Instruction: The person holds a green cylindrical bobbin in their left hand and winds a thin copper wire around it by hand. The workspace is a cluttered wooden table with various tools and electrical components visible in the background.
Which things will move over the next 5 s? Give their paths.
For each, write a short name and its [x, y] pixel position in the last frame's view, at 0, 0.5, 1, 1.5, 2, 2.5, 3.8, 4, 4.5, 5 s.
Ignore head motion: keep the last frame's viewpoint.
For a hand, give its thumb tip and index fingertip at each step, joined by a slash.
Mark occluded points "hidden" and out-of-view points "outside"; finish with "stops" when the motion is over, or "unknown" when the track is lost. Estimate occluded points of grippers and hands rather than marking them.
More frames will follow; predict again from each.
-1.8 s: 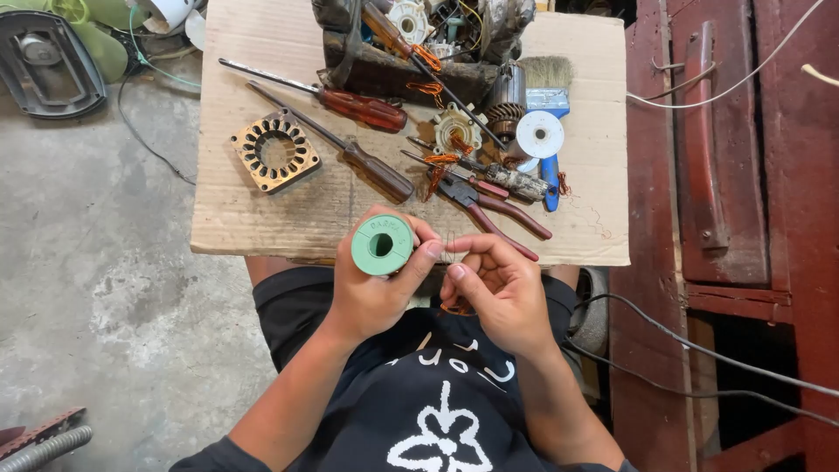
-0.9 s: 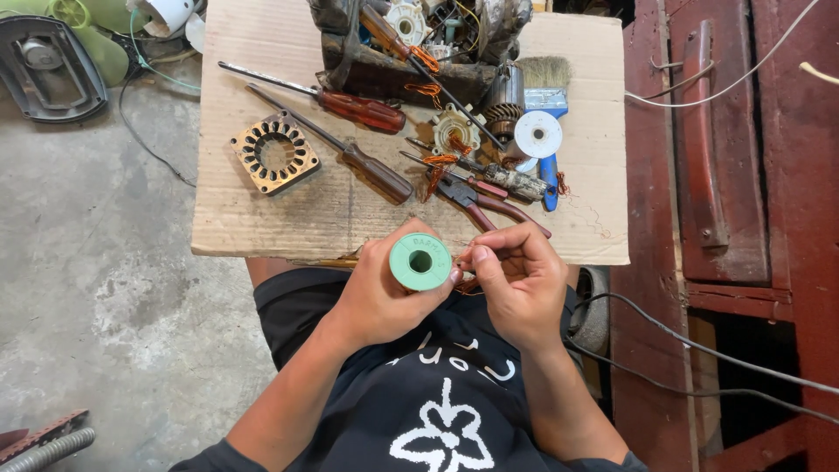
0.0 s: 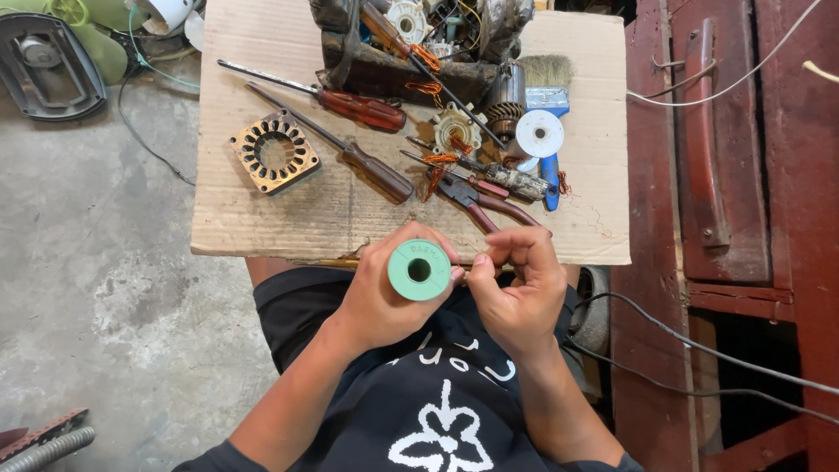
green bobbin wound with copper wire: [418, 270] [395, 261] [374, 249] [377, 254] [388, 258] [385, 250] [413, 265] [425, 281] [408, 269] [401, 264]
tangled length of copper wire: [467, 266] [449, 290] [470, 287] [467, 282] [468, 281] [482, 279] [461, 266] [458, 268] [453, 270] [448, 273]
left hand: [459, 271]/[450, 263] [445, 263]/[422, 260] [422, 236]/[394, 241] [433, 245]/[395, 245] [449, 268]/[412, 255] [437, 246]/[416, 248] [450, 277]/[427, 289] [467, 293]/[449, 307] [448, 283]/[434, 293] [441, 275]/[433, 286]
right hand: [482, 253]/[492, 240] [459, 266]/[469, 255] [466, 251]/[485, 221] [461, 255]/[461, 243] [461, 247]/[459, 237] [448, 266]/[447, 258] [459, 257]/[468, 269] [466, 252]/[476, 271] [454, 300]/[450, 268] [467, 280]/[457, 275]

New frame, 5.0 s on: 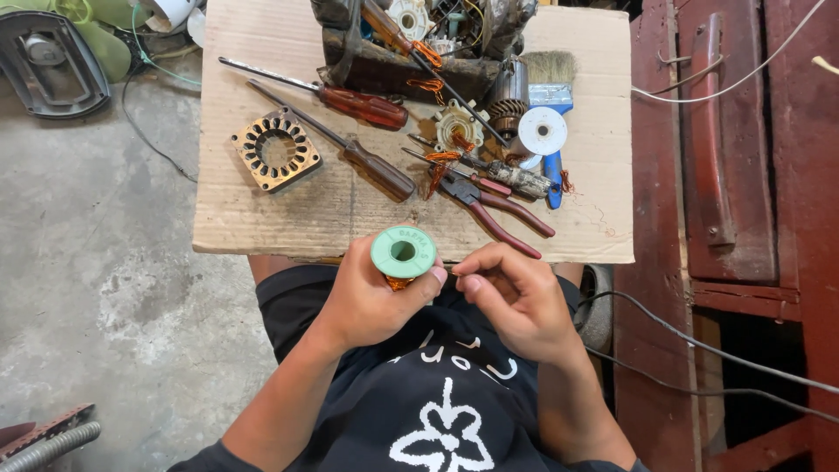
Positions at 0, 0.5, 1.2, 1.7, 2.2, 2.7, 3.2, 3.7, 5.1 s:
green bobbin wound with copper wire: [402, 262] [412, 272] [410, 277] [399, 257] [404, 265] [385, 240] [414, 243] [448, 233] [443, 309]
tangled length of copper wire: [450, 271] [456, 267] [459, 267] [456, 264] [472, 326] [473, 318] [479, 318] [456, 268] [454, 262]
left hand: [442, 274]/[435, 285] [455, 276]/[453, 290] [450, 273]/[446, 281] [438, 266]/[439, 273] [440, 272]/[433, 263] [423, 239]/[417, 242] [409, 248]/[431, 224] [445, 258]/[426, 209] [451, 297]/[432, 286]
right hand: [469, 279]/[459, 274] [457, 281]/[460, 273] [461, 263]/[465, 266] [463, 268]/[463, 256] [476, 270]/[467, 269] [482, 274]/[472, 271] [494, 270]/[484, 266] [460, 289]/[454, 281] [465, 254]/[459, 251]

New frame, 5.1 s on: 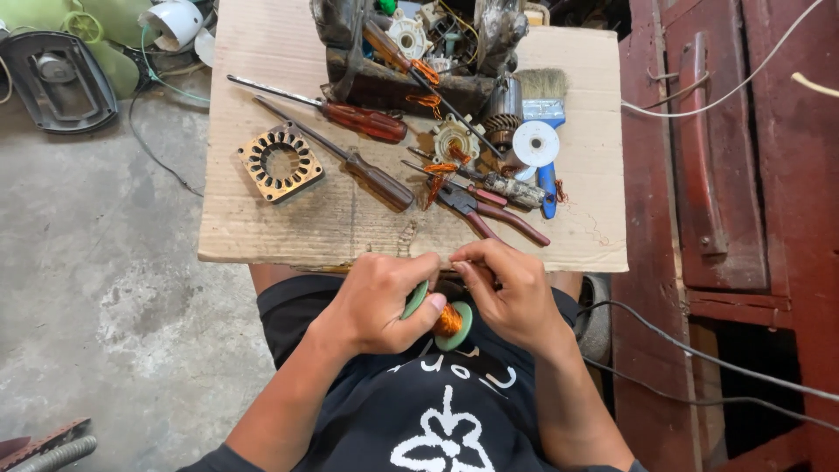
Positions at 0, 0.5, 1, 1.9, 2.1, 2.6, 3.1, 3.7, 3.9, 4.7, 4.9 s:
green bobbin wound with copper wire: [438, 315] [420, 231] [413, 312] [411, 267] [425, 306] [434, 230] [432, 235] [410, 259] [404, 256] [395, 249] [397, 255]
left hand: [446, 302]/[428, 292] [399, 230]/[406, 211] [408, 283]/[418, 288] [396, 239]/[420, 245] [426, 289]/[428, 291] [433, 244]/[419, 221] [425, 250]/[414, 234] [454, 276]/[443, 259] [446, 262]/[436, 255] [433, 249]/[423, 246] [447, 256]/[442, 262]
right hand: [459, 261]/[453, 258] [443, 285]/[435, 288] [451, 273]/[444, 273] [448, 271]/[447, 274] [444, 269]/[441, 270] [454, 264]/[446, 257] [452, 267]/[452, 252] [471, 265]/[472, 250] [470, 265]/[480, 249] [457, 263]/[469, 235] [454, 260]/[465, 240]

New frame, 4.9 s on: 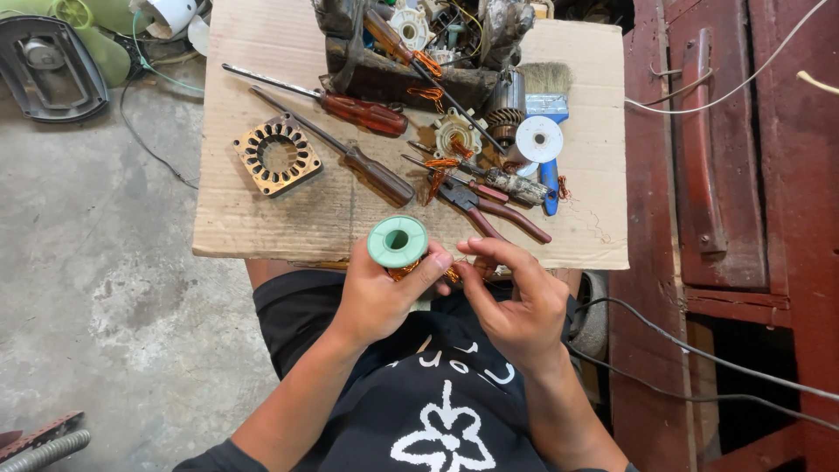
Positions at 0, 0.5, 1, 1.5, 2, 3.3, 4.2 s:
green bobbin wound with copper wire: [400, 253] [395, 253] [406, 256] [418, 263] [372, 238] [403, 251] [405, 250]
tangled length of copper wire: [452, 271] [455, 270] [455, 278] [467, 271] [486, 268] [452, 262] [456, 257]
left hand: [451, 255]/[446, 260] [445, 252]/[436, 250] [454, 264]/[452, 268] [460, 283]/[446, 275] [426, 238]/[408, 238] [449, 263]/[439, 252] [453, 259]/[440, 253]
right hand: [459, 259]/[471, 238] [466, 265]/[471, 257] [460, 269]/[462, 257] [475, 255]/[479, 250] [514, 248]/[521, 242] [463, 265]/[458, 261] [473, 267]/[471, 269]

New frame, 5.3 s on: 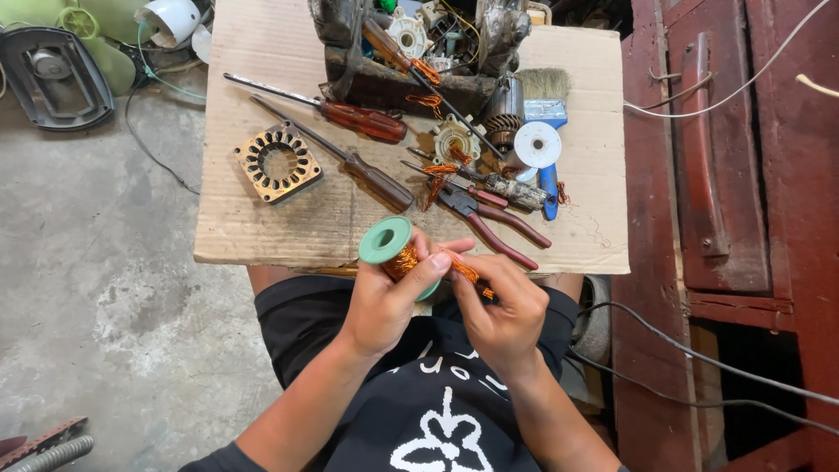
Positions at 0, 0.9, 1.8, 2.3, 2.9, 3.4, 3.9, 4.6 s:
green bobbin wound with copper wire: [399, 257] [358, 241] [388, 271] [374, 260] [384, 269] [379, 272] [381, 276] [411, 285]
tangled length of copper wire: [469, 277] [453, 257] [460, 283] [441, 262] [454, 263] [452, 255] [451, 253] [461, 271]
left hand: [450, 255]/[430, 261] [403, 233]/[388, 242] [450, 276]/[427, 283] [428, 253]/[409, 266] [436, 254]/[415, 264] [434, 249]/[408, 262] [440, 250]/[419, 267] [461, 274]/[438, 276]
right hand: [453, 263]/[451, 258] [524, 239]/[520, 237] [450, 259]/[452, 244] [469, 274]/[502, 227] [464, 271]/[468, 266] [481, 275]/[481, 272] [454, 280]/[463, 275] [482, 255]/[486, 256]

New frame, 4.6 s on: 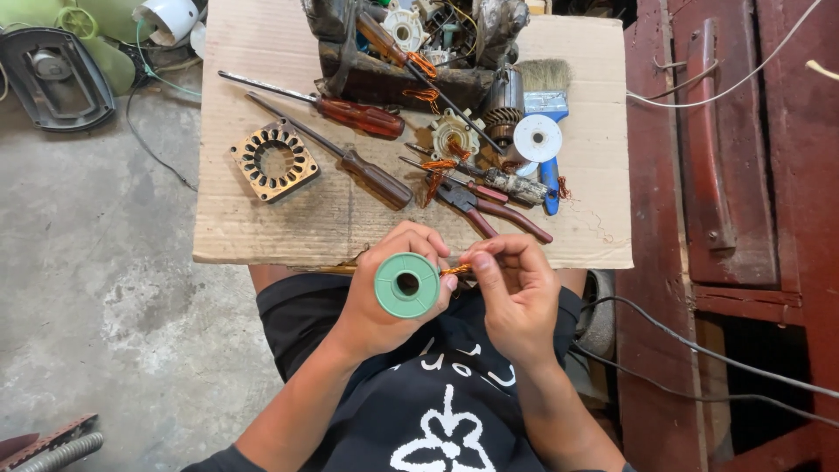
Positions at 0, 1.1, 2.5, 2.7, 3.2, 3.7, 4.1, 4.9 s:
green bobbin wound with copper wire: [406, 285] [396, 260] [390, 256] [387, 258] [403, 262] [382, 253] [374, 259] [377, 263]
tangled length of copper wire: [458, 270] [454, 267] [449, 263] [443, 265] [456, 266] [467, 261] [465, 266] [469, 255]
left hand: [457, 273]/[434, 275] [455, 271]/[430, 265] [441, 267]/[419, 266] [435, 269]/[421, 267] [445, 275]/[433, 271] [441, 269]/[419, 267] [436, 257]/[410, 270] [450, 266]/[415, 274]
right hand: [479, 253]/[483, 254] [465, 271]/[471, 257] [450, 275]/[457, 256] [464, 261]/[464, 258] [454, 268]/[460, 266] [475, 259]/[476, 250] [474, 265]/[479, 256] [480, 254]/[486, 253]

